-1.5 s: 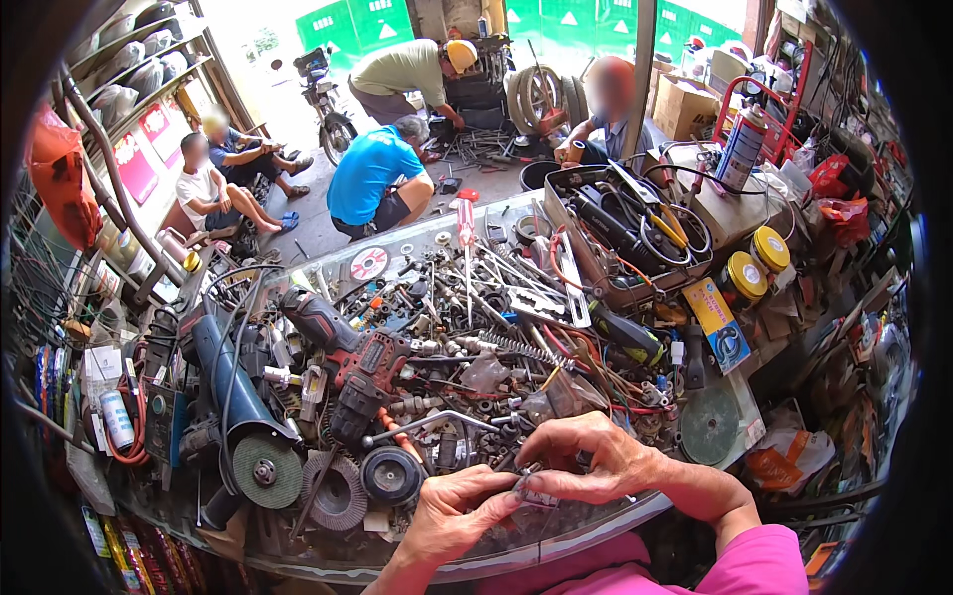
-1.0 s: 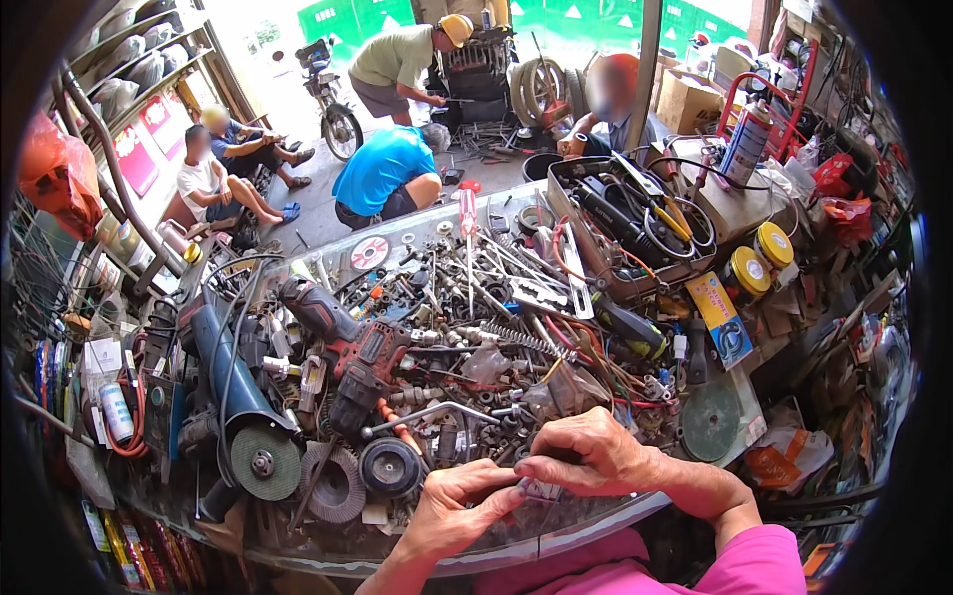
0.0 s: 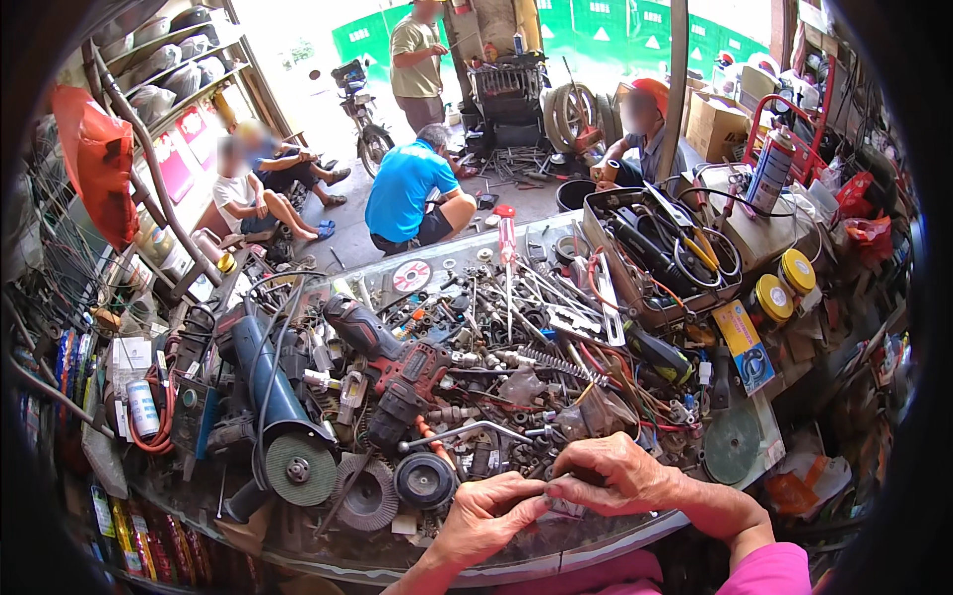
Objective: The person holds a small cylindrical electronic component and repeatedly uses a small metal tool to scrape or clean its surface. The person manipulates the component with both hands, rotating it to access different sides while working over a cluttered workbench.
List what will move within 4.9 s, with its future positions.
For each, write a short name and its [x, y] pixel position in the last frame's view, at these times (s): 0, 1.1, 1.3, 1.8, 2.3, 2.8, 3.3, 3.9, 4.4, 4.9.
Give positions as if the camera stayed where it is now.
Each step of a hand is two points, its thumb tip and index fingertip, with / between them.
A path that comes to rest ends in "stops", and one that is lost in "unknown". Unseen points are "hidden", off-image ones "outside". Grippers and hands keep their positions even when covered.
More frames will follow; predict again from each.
left hand: [548, 504]/[555, 488] [542, 492]/[539, 467] [545, 491]/[553, 481] [544, 499]/[536, 478] [545, 497]/[548, 495] [549, 502]/[548, 488] [534, 487]/[544, 484] [553, 495]/[543, 481] [543, 496]/[527, 463] [533, 492]/[528, 467]
right hand: [553, 493]/[558, 480] [562, 467]/[569, 456] [562, 469]/[570, 458] [554, 479]/[562, 466] [551, 482]/[557, 470] [549, 486]/[553, 472] [554, 471]/[552, 469] [547, 487]/[553, 476] stops

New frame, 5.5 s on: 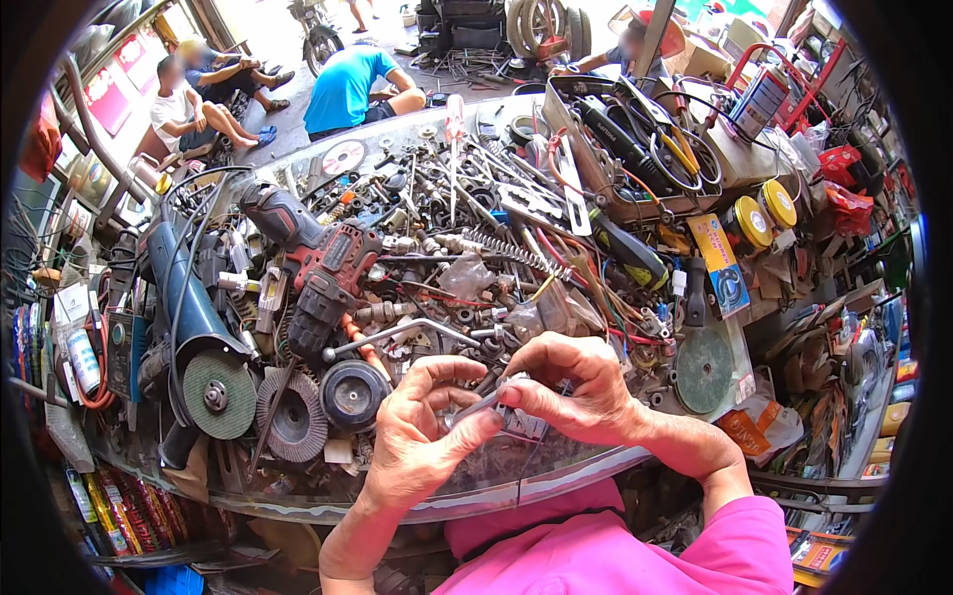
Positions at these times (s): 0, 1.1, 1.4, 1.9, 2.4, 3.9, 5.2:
long steel bolt: [479, 405] [479, 400] [482, 408] [476, 405] [485, 396] [475, 358] [482, 358]
small steel nut: [517, 381] [514, 381] [512, 384] [511, 383] [507, 383] [500, 344] [505, 346]
left hand: [489, 405]/[476, 370] [487, 401]/[481, 374] [477, 392]/[481, 385] [492, 402]/[483, 378] [458, 386]/[463, 377] [459, 348]/[461, 325] [475, 365]/[480, 373]
right hand: [505, 401]/[508, 382] [506, 396]/[510, 380] [506, 399]/[509, 383] [513, 391]/[504, 372] [509, 395]/[502, 370] [511, 350]/[504, 326] [518, 355]/[508, 332]

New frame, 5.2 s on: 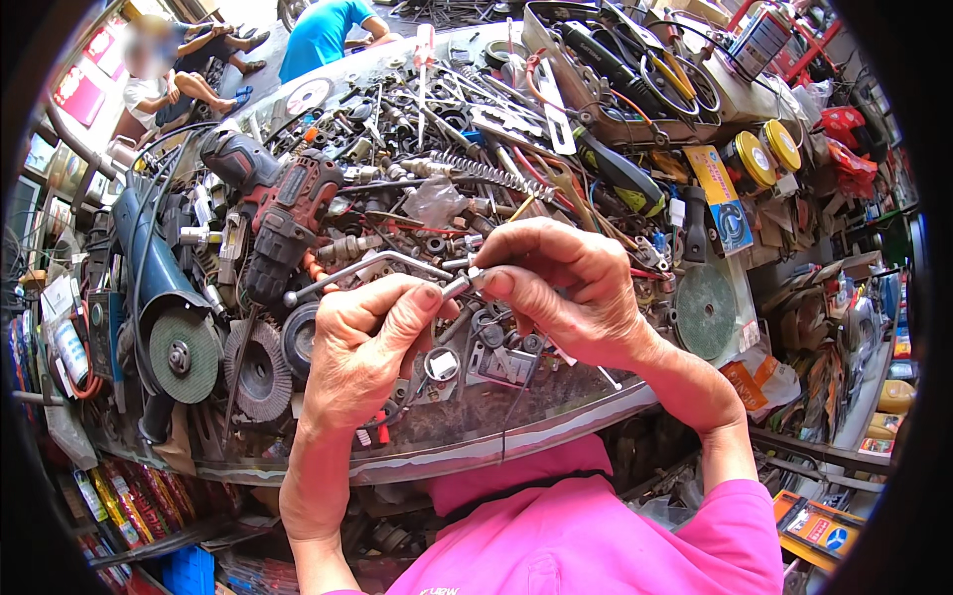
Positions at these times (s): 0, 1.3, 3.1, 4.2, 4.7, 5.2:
long steel bolt: [450, 290] [363, 258] [325, 244] [408, 298] [416, 300] [447, 312]
left hand: [441, 299]/[449, 309] [378, 252]/[376, 251] [351, 241]/[344, 243] [435, 298]/[427, 291] [437, 297]/[432, 286] [459, 320]/[462, 302]
right hand: [491, 285]/[479, 260] [430, 316]/[439, 301] [445, 309]/[452, 298] [572, 191]/[574, 175] [495, 268]/[484, 245] [479, 315]/[474, 284]

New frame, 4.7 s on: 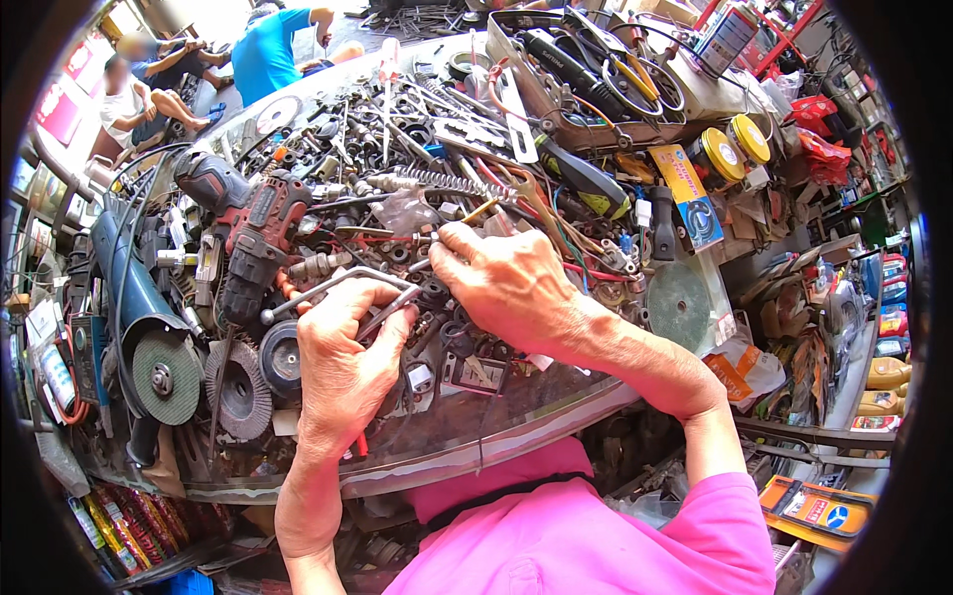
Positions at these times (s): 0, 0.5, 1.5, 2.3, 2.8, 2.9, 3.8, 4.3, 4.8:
long steel bolt: [386, 314] [415, 324] [428, 325] [438, 329] [430, 323] [419, 322] [378, 299] [386, 294] [421, 328]
shiny steel sleeve nut: hidden [433, 313] [446, 319] [451, 322] [444, 308] [442, 305] [393, 269] [395, 268] [433, 318]
left hand: [407, 310]/[401, 299] [427, 331]/[429, 314] [426, 331]/[433, 310] [441, 342]/[441, 324] [426, 331]/[419, 309] [413, 327]/[399, 298] [379, 306]/[353, 271] [370, 300]/[347, 268] [426, 336]/[410, 292]
right hand: [463, 278]/[451, 257] [445, 325]/[438, 296] [454, 333]/[440, 303] [450, 319]/[459, 299] [447, 317]/[463, 305] [442, 324]/[450, 296] [484, 322]/[432, 265] [488, 362]/[420, 293] [443, 333]/[426, 305]

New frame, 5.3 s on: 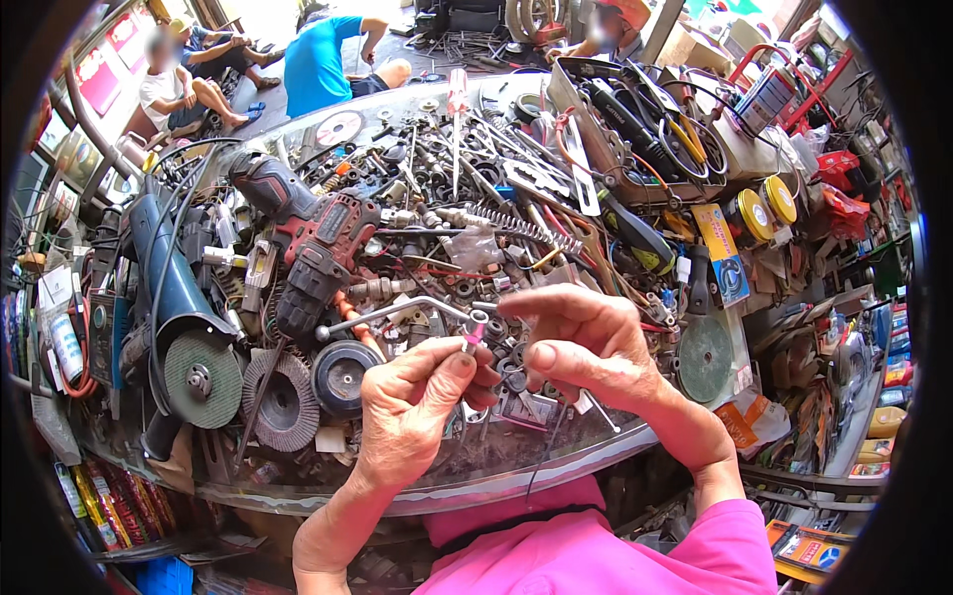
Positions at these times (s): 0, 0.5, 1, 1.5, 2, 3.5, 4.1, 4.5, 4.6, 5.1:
long steel bolt: [469, 345] [477, 355] [498, 373] [505, 380] [499, 378] [498, 386] [504, 391] [495, 388] [498, 386] [464, 409]
shiny steel sleeve nut: [478, 320] [484, 335] [510, 354] [522, 367] [525, 360] [522, 376] [523, 388] [516, 383] [518, 379] [458, 343]
left hand: [468, 359]/[484, 354] [470, 368]/[489, 357] [492, 384]/[508, 372] [497, 393]/[508, 376] [494, 389]/[499, 374] [497, 401]/[497, 385] [498, 404]/[499, 390] [497, 399]/[495, 386] [497, 399]/[496, 386] [507, 407]/[501, 384]
right hand: [532, 356]/[500, 314] [550, 378]/[495, 336] [527, 371]/[509, 348] [516, 392]/[510, 362] [510, 377]/[508, 347] [518, 393]/[513, 368] [521, 377]/[539, 380] [512, 375]/[532, 371] [514, 371]/[534, 372] [498, 400]/[536, 393]

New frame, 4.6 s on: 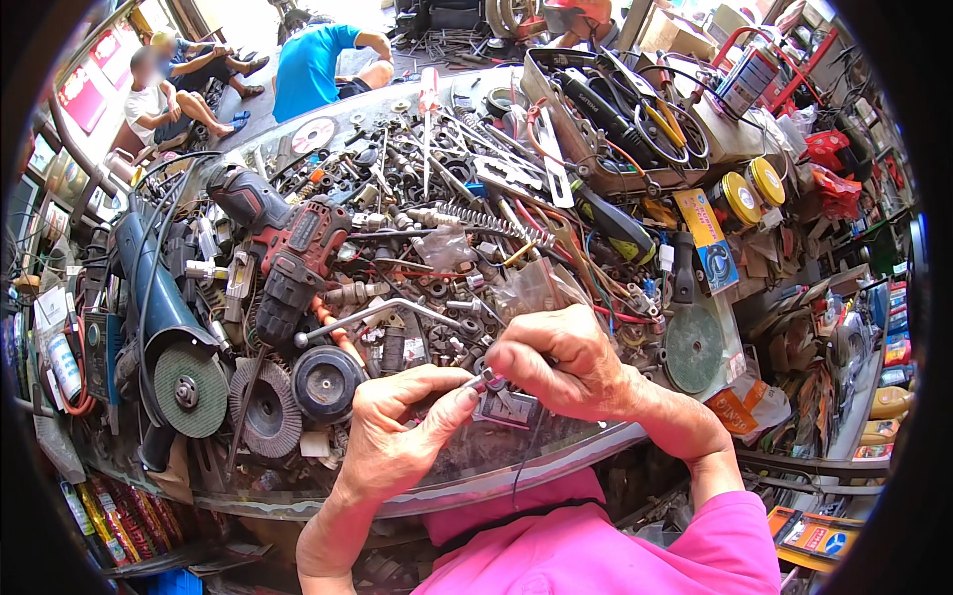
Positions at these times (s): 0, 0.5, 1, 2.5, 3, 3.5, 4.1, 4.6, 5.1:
long steel bolt: [474, 385] [441, 409] [369, 354] [368, 357] [386, 364] [389, 371] [407, 359] [415, 355] [408, 376]
shiny steel sleeve nut: [493, 378] [429, 344] [362, 304] [360, 310] [384, 319] [389, 327] [409, 331] [417, 330] [415, 338]
small clear zip bag of parts: [536, 290] [536, 290] [536, 290] [536, 290] [536, 290] [536, 290] [534, 285] [534, 282] [581, 244]
left hand: [474, 398]/[473, 385] [483, 406]/[477, 383] [351, 326]/[386, 330] [346, 332]/[375, 332] [368, 336]/[395, 341] [375, 343]/[399, 349] [396, 349]/[417, 351] [404, 350]/[426, 353] [397, 353]/[422, 360]
right hand: [486, 370]/[510, 370] [473, 399]/[514, 392] [471, 307]/[465, 292] [601, 390]/[586, 363] [528, 409]/[511, 384] [499, 413]/[492, 393] [544, 314]/[565, 277] [557, 285]/[564, 267] [595, 221]/[583, 216]

